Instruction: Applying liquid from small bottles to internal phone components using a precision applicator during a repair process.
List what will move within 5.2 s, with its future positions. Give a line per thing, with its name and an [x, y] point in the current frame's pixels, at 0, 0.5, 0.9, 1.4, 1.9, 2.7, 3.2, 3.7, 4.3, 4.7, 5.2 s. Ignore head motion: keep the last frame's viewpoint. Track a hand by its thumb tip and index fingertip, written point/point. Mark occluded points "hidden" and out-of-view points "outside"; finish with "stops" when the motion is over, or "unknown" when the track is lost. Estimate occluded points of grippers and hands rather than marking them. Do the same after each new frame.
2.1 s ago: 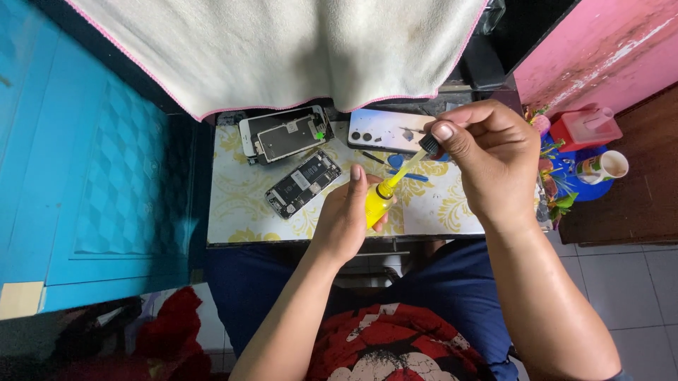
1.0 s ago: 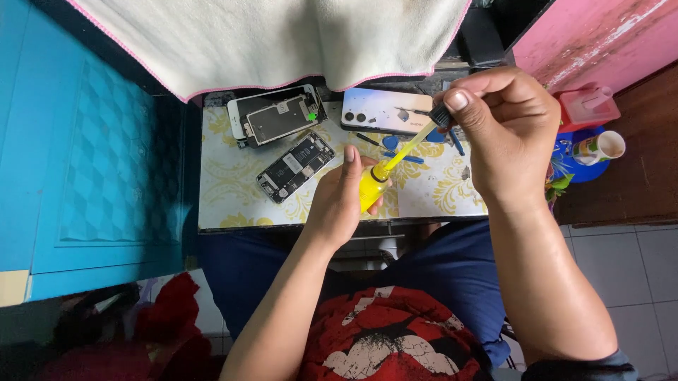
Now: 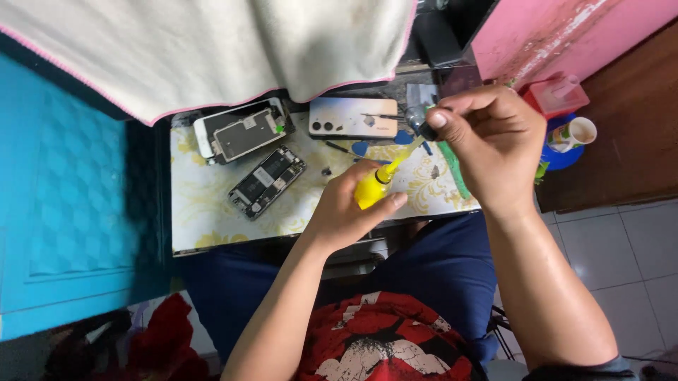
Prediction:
small yellow bottle: [371, 188] [401, 181] [398, 175] stops
black-capped dropper: [415, 144] [444, 153] [439, 147] [438, 148] [440, 148] [439, 146] [444, 146] [449, 143] [460, 133] [451, 131] [438, 116]
white towel with pink trim: [233, 49] [233, 49] [233, 49] [233, 49] [233, 49] [233, 49] [233, 49] [233, 49] [228, 26] [231, 33] [244, 51]
left hand: [401, 197]/[394, 177] [426, 189]/[413, 162] [417, 186]/[408, 160] [415, 185]/[404, 159] [413, 189]/[400, 154] [359, 169]/[380, 141] [321, 167]/[369, 141] [349, 113]/[357, 112] [364, 76]/[373, 83] [371, 75]/[360, 86] [362, 125]/[358, 131]
right hand: [432, 114]/[448, 108] [452, 134]/[466, 126] [452, 128]/[462, 123] [459, 123]/[471, 120] [469, 121]/[469, 126] [473, 122]/[466, 132] [478, 121]/[471, 130] [486, 116]/[477, 127] [499, 105]/[492, 119] [491, 103]/[480, 114] [480, 85]/[472, 100]

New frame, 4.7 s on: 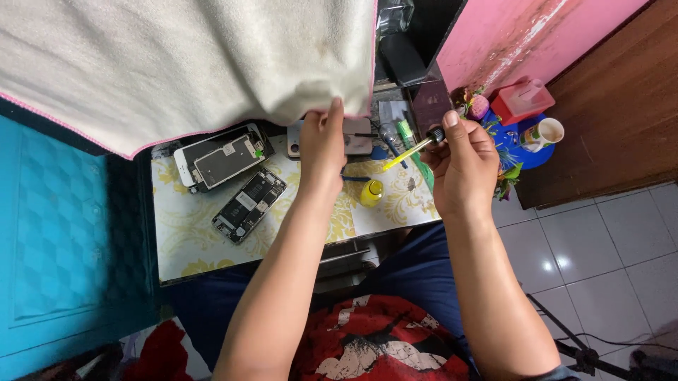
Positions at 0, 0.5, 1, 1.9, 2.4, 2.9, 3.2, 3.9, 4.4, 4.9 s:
black-capped dropper: [420, 146] [406, 134] [396, 132] [392, 135] [393, 136] [394, 140] [395, 141] [393, 143] stops
white towel with pink trim: [203, 66] [217, 83] [221, 78] [213, 74] [213, 75] [216, 72] [217, 74] stops
left hand: [340, 99]/[332, 107] [334, 147]/[333, 151] [342, 155]/[338, 156] [341, 154]/[335, 150] [338, 154]/[333, 151] [348, 162]/[329, 152] [352, 166]/[330, 149] [350, 161]/[333, 153] stops
right hand: [453, 119]/[445, 129] [441, 104]/[436, 117] [429, 106]/[425, 117] [423, 109]/[421, 120] [423, 113]/[421, 122] [426, 115]/[424, 125] [426, 115]/[424, 125] [422, 119]/[422, 127] stops

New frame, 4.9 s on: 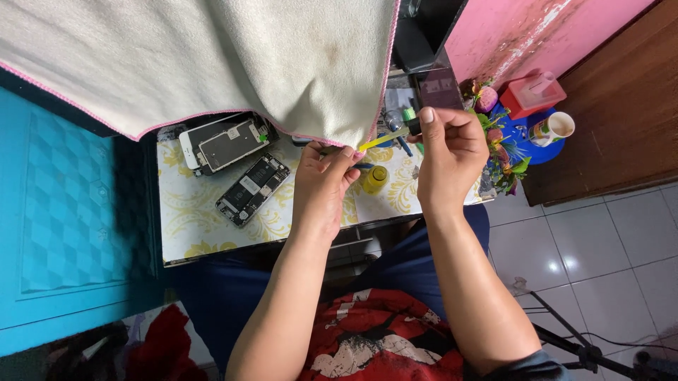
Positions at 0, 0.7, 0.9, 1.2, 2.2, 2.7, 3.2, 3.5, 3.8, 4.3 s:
small yellow bottle: [374, 179] [374, 179] [374, 179] [374, 179] [374, 181] [369, 186] [330, 204] [328, 211] [328, 211] [334, 229]
black-capped dropper: [398, 133] [413, 136] [419, 138] [434, 137] [420, 157] [407, 165] [351, 194] [348, 201] [355, 201] [357, 220]
white towel with pink trim: [226, 61] [231, 67] [228, 62] [236, 44] [221, 70] stops
left hand: [354, 148]/[338, 143] [354, 149]/[337, 144] [346, 136]/[334, 134] [338, 103]/[342, 105] [385, 191]/[379, 164] [381, 194]/[376, 166] [336, 213]/[343, 183] [333, 221]/[340, 188] [336, 223]/[343, 190] [351, 239]/[357, 208]
right hand: [429, 109]/[432, 114] [453, 112]/[450, 118] [461, 118]/[453, 124] [476, 118]/[469, 125] [454, 133]/[457, 137] [422, 147]/[436, 142] [347, 178]/[366, 183] [347, 200]/[358, 195] [342, 212]/[360, 195] [345, 231]/[370, 214]

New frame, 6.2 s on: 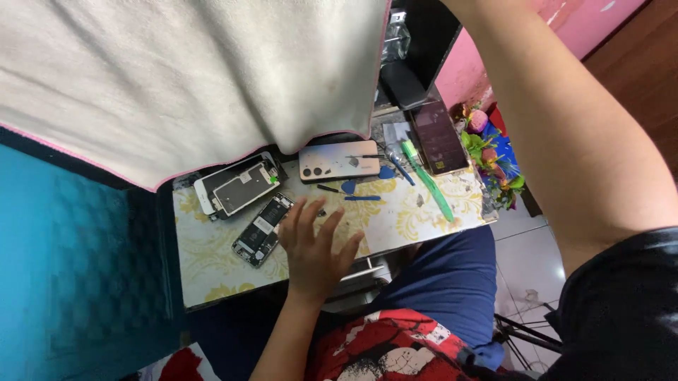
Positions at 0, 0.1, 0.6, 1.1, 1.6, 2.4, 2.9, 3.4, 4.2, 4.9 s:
small clear glass bottle: hidden hidden hidden hidden [357, 201] [347, 264] [347, 263] [352, 254] [351, 249] [346, 252]
white-capped glass dropper: hidden hidden hidden hidden [373, 187] [360, 246] [353, 244] [363, 229] [364, 226] [380, 201]
left hand: [364, 232]/[341, 210] [364, 233]/[343, 210] [361, 233]/[346, 217] [363, 233]/[347, 221] [368, 225]/[341, 197] [361, 278]/[366, 259] [362, 266]/[359, 244] [381, 258]/[368, 249] [376, 246]/[361, 237] [372, 249]/[357, 236]
right hand: outside/[467, 5] outside/[469, 15] [400, 72]/[395, 48] [378, 60]/[389, 49] [359, 203]/[376, 202] [362, 261]/[334, 242] [355, 234]/[359, 232] [368, 216]/[359, 210] [359, 242]/[359, 213] [378, 205]/[393, 176]

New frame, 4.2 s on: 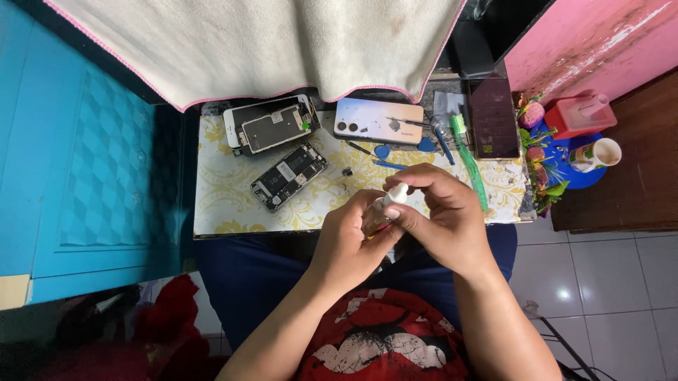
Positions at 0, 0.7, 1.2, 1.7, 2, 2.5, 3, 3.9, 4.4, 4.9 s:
small clear glass bottle: [376, 216] [370, 218] [367, 216] [356, 215] [290, 211] [269, 213] [271, 215] stops
white-capped glass dropper: [396, 195] [421, 171] [426, 155] [422, 154] [400, 148] [374, 143] [374, 143] [374, 142] [374, 143] [381, 139]
left hand: [404, 219]/[390, 206] [400, 221]/[385, 205] [395, 223]/[378, 207] [379, 221]/[367, 205] [317, 206]/[305, 207] [296, 204]/[287, 209] [299, 206]/[289, 211] stops
right hand: [387, 211]/[395, 180] [418, 175]/[442, 146] [426, 154]/[444, 135] [426, 148]/[439, 135] [394, 147]/[413, 135] [366, 144]/[384, 133] [366, 143]/[383, 133] [365, 143]/[383, 133] [365, 144]/[382, 134] [373, 141]/[390, 132]

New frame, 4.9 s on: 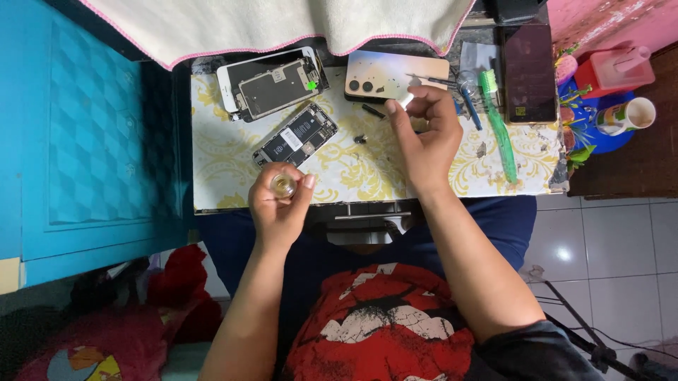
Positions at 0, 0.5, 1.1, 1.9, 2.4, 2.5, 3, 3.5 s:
small clear glass bottle: [283, 186] [348, 170] [349, 197] [360, 190] [358, 193] [361, 202] [382, 187] [407, 169]
white-capped glass dropper: [403, 103] [409, 117] [375, 187] [383, 190] hidden hidden hidden [430, 147]
left hand: [313, 176]/[301, 182] [366, 167]/[352, 164] [367, 197]/[354, 192] [380, 187]/[366, 181] [379, 189]/[370, 189] [372, 189]/[373, 192] [383, 211]/[379, 223] [436, 209]/[387, 120]
right hand: [393, 104]/[414, 93] [403, 116]/[426, 98] [373, 195]/[377, 181] [383, 176]/[406, 178] [369, 202]/[385, 180] [367, 196]/[402, 190] [379, 189]/[406, 204] [408, 183]/[410, 156]

